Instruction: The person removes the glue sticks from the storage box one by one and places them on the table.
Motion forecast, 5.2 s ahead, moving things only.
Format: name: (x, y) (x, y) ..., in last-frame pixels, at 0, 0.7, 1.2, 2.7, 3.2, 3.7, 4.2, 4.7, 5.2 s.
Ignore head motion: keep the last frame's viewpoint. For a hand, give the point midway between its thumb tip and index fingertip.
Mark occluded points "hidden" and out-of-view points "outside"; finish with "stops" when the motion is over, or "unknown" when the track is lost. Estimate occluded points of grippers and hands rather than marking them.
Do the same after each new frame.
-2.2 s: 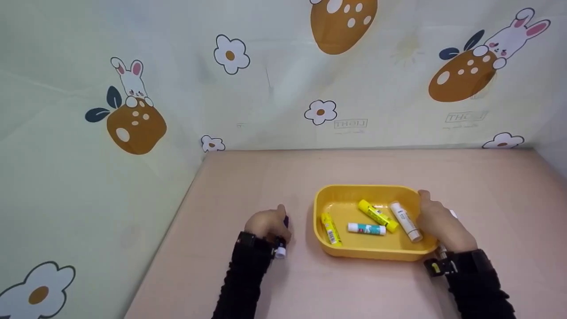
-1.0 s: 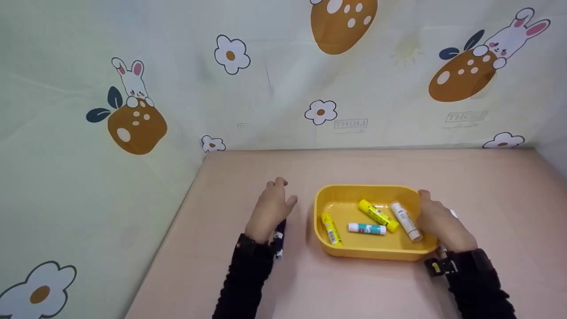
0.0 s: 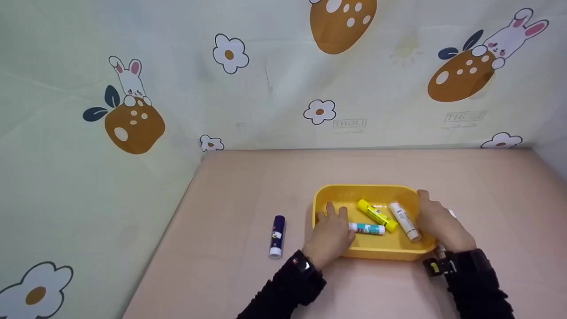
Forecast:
yellow glue stick: hidden hidden hidden (301, 226) (298, 250) (291, 251) (287, 240) (282, 240) (280, 238)
left hand: (343, 224) (339, 229) (342, 226) (309, 217) (306, 232) (293, 232) (283, 232) (281, 231) (278, 227)

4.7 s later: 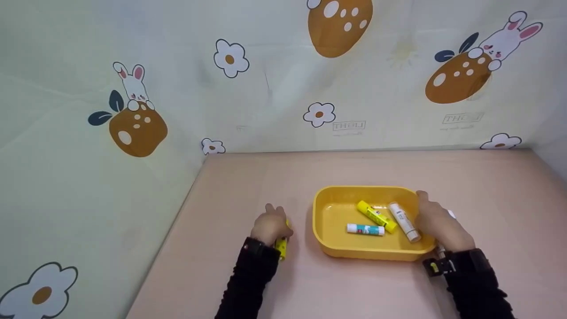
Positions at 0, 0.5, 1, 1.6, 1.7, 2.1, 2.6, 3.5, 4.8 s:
teal and white glue stick: (365, 229) (365, 229) (365, 229) (365, 229) (365, 229) (365, 229) (365, 229) (367, 244) (326, 188)
left hand: (282, 232) (279, 228) (288, 206) (341, 214) (344, 219) (347, 226) (355, 235) (352, 248) (312, 179)

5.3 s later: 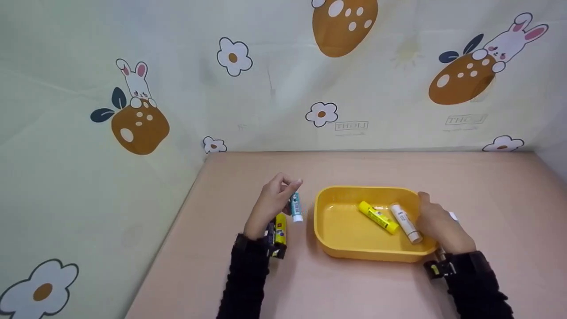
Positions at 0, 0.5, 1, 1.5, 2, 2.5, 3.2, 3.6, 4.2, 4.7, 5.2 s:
teal and white glue stick: (295, 204) (270, 225) (264, 233) stops
left hand: (295, 188) (273, 215) (267, 224) (267, 226) (267, 226) (270, 215) (334, 219) (353, 233) (383, 241) (389, 236) (374, 225)

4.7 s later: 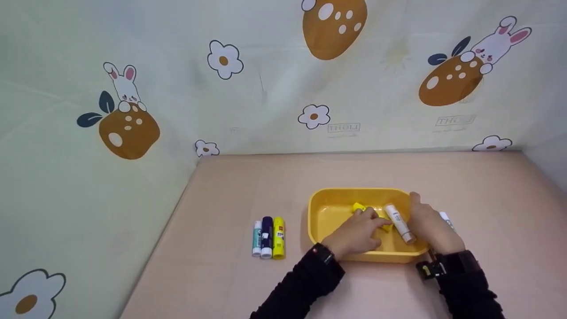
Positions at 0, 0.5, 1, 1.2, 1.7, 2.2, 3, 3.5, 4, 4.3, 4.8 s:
yellow glue stick: (373, 217) (373, 220) (370, 219) (369, 219) (366, 219) (344, 203) (250, 228) (249, 234) stops
left hand: (382, 237) (367, 227) (361, 230) (357, 228) (365, 222) (348, 201) (259, 224) (250, 228) (251, 228) (251, 227) (264, 201)

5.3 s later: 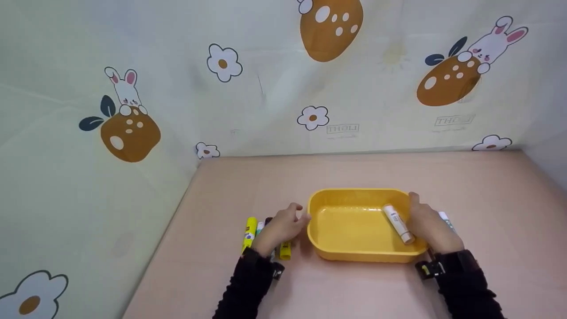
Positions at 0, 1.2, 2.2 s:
left hand: (303, 215) (311, 224) unknown

